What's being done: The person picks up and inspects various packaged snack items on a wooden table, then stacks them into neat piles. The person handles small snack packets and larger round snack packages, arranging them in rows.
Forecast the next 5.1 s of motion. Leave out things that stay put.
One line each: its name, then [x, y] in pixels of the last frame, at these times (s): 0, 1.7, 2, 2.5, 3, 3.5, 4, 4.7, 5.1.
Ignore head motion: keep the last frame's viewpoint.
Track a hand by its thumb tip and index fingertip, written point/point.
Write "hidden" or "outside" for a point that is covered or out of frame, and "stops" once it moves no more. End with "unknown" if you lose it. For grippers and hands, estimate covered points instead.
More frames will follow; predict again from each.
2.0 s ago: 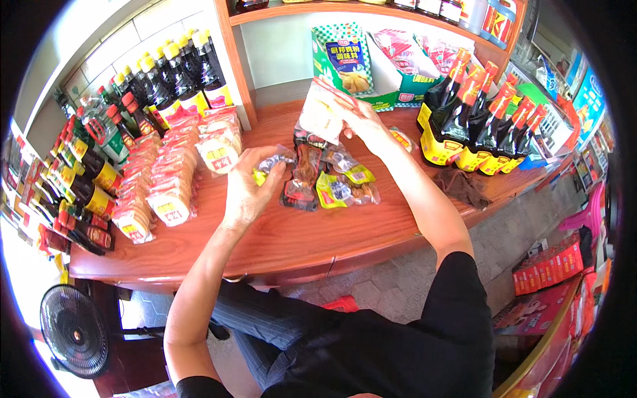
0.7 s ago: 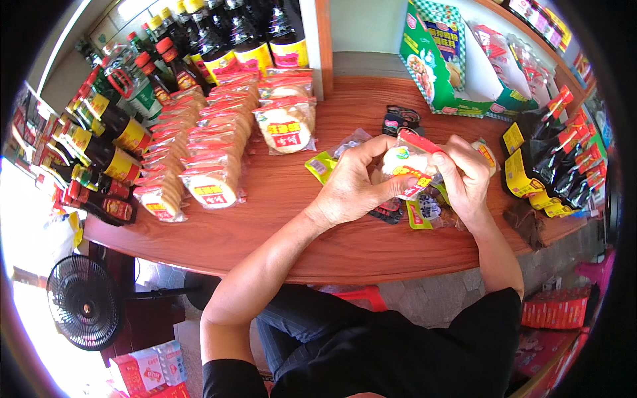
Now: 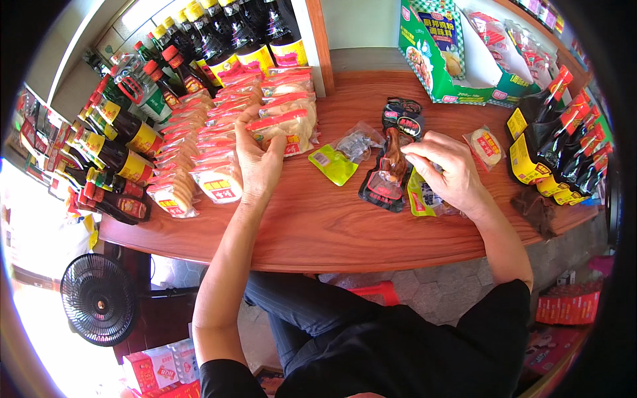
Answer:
yellow-topped clear snack packet: [345, 153] [359, 133] [372, 142] [366, 153] [370, 213] [329, 155] hidden hidden [356, 170]
black meat snack packet: [401, 127] [401, 127] [400, 117] [438, 73] [390, 180] [368, 134] [366, 126] [377, 145] [408, 128]
black and red meat snack packet: [387, 179] [387, 179] [387, 179] [387, 179] [387, 179] [387, 179] [387, 179] [423, 155] [388, 181]
left hand: [278, 133]/[258, 103] [359, 129]/[355, 104] [359, 117]/[374, 110] [329, 105]/[371, 121] [370, 134]/[402, 151] [358, 140]/[368, 112] [361, 126]/[352, 102] [372, 146]/[366, 123] [387, 146]/[399, 148]
right hand: [412, 158]/[409, 149] [409, 154]/[418, 115] [411, 143]/[412, 114] [452, 105]/[440, 95] [414, 164]/[409, 145] [447, 122]/[438, 100] [442, 170]/[429, 142] [443, 136]/[439, 131] [415, 160]/[396, 138]

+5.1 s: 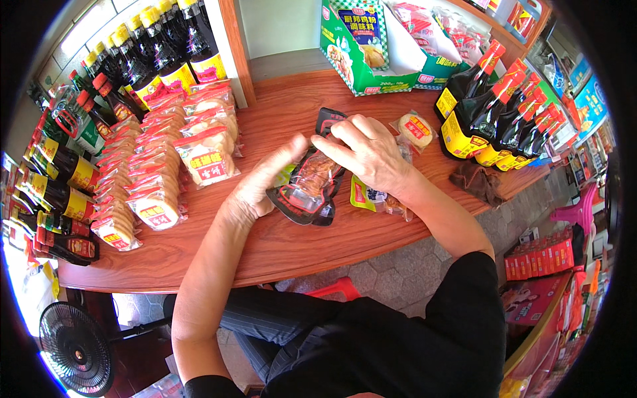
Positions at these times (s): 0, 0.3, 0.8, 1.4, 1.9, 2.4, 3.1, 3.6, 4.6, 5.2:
black meat snack packet: [326, 125] [343, 195] [304, 104] [274, 87] stops
black and red meat snack packet: [312, 181] [316, 187] [296, 146] [288, 123] [294, 110] stops
yellow-topped clear snack packet: [403, 151] [403, 151] [403, 151] [403, 151] [403, 151] [414, 134] [338, 127] [297, 137] [286, 131] [286, 131]
yellow-topped clear snack packet: [376, 198] [376, 198] [376, 198] [376, 198] [376, 198] [376, 198] [376, 198] [376, 197] [312, 171] [312, 189]
left hand: [305, 147]/[322, 147] [329, 174]/[320, 149] [306, 148]/[281, 119] [292, 118]/[259, 106] [304, 128]/[268, 98] [317, 133]/[318, 118] [336, 157]/[328, 122] [303, 143]/[271, 109] [281, 125]/[268, 124] [289, 117]/[283, 104]
right hand: [339, 156]/[316, 138] [333, 155]/[311, 132] [356, 122]/[354, 95] [317, 161]/[309, 132] [388, 121]/[384, 100] [411, 147]/[408, 133] [375, 146]/[373, 131] [387, 202]/[381, 166] [328, 181]/[326, 155] [398, 139]/[410, 99]

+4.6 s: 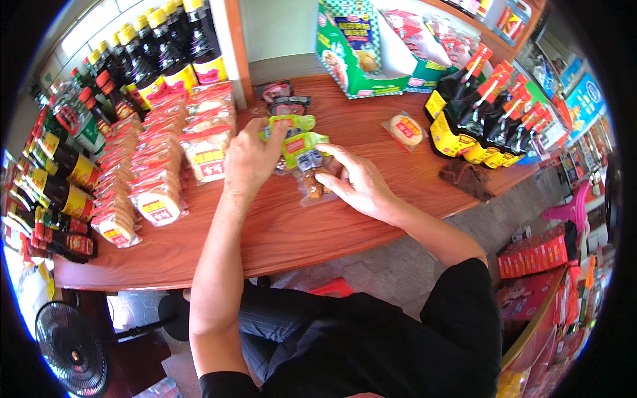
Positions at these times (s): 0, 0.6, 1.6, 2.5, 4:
round rice cracker pack: [406, 129] [397, 126] [244, 177] [209, 169] [209, 169]
yellow-topped clear snack packet: [311, 165] [311, 181] [311, 181] [311, 181] [322, 139]
left hand: [279, 125]/[266, 124] [288, 116]/[282, 104] [243, 188]/[226, 166] [244, 213]/[230, 187] [294, 128]/[329, 151]
right hand: [324, 177]/[322, 153] [389, 139]/[400, 101] [261, 179]/[252, 154] [279, 108]/[273, 101] [342, 147]/[295, 128]

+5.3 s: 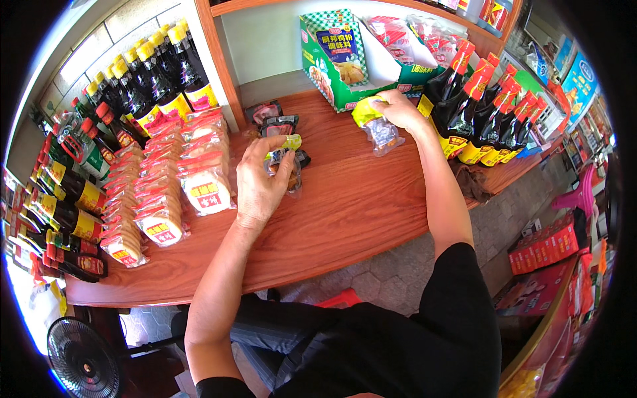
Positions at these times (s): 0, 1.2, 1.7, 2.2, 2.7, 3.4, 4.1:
yellow-topped clear snack packet: [286, 161] [292, 149] [310, 150] [291, 161] [299, 141] [301, 134] [298, 155]
left hand: [290, 155]/[281, 139] [265, 159]/[287, 126] [306, 161]/[313, 154] [262, 148]/[296, 181] [318, 172]/[317, 150] [313, 166]/[313, 154] [280, 140]/[286, 133]
right hand: [367, 102]/[366, 104] [311, 135]/[295, 113] [312, 120]/[318, 127] [312, 158]/[288, 125] [308, 130]/[310, 130] [358, 80]/[347, 92] [314, 132]/[312, 134]

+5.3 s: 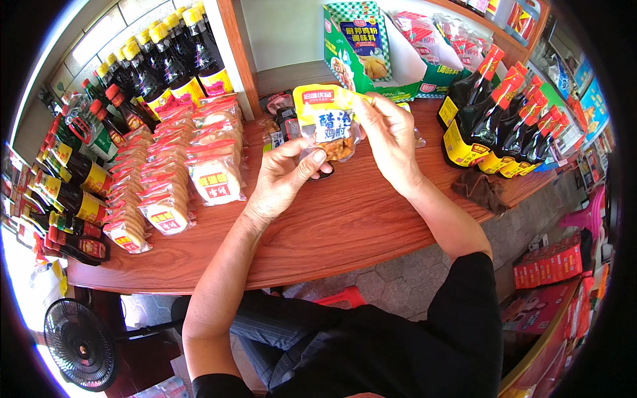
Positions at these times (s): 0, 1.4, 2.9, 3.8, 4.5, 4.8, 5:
black and red meat snack packet: [291, 127] [291, 127] [291, 127] [291, 127] [316, 120] [335, 161] [345, 168]
yellow-topped clear snack packet: [328, 122] [305, 137] [404, 128] [393, 124] stops
left hand: [318, 154]/[327, 146] [295, 137]/[305, 129] [293, 146]/[283, 133] [293, 159]/[283, 126] [279, 146]/[273, 125] [324, 161]/[302, 116] [337, 190]/[341, 176]
right hand: [353, 103]/[343, 100] [337, 118]/[339, 125] [420, 108]/[417, 117] [401, 133]/[396, 117] [350, 123]/[348, 120] [368, 120]/[362, 117] [366, 123]/[355, 118]

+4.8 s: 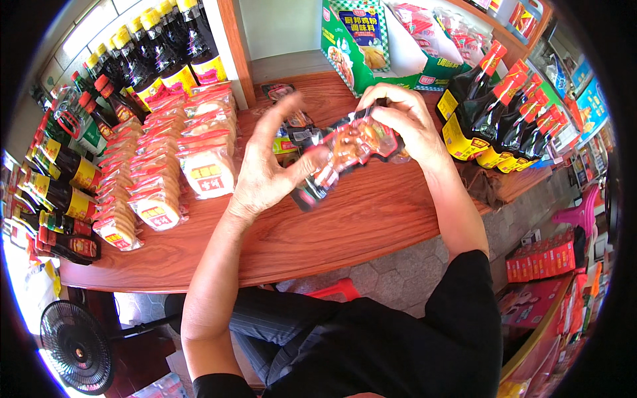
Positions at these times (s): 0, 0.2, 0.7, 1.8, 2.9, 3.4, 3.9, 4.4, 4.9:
black and red meat snack packet: [344, 153] [347, 161] [324, 120] [281, 150] [323, 119] stops
left hand: [322, 152]/[300, 105] [336, 183]/[339, 168] [312, 143]/[317, 136] [253, 104]/[272, 112] [312, 135]/[325, 127] [302, 133]/[321, 131] stops
right hand: [369, 111]/[363, 107] [367, 113]/[355, 108] [341, 120]/[332, 120] [356, 114]/[341, 110] [341, 127]/[347, 133] [341, 126]/[355, 137] [338, 125]/[349, 135] [338, 126]/[339, 125] [338, 126]/[339, 128]

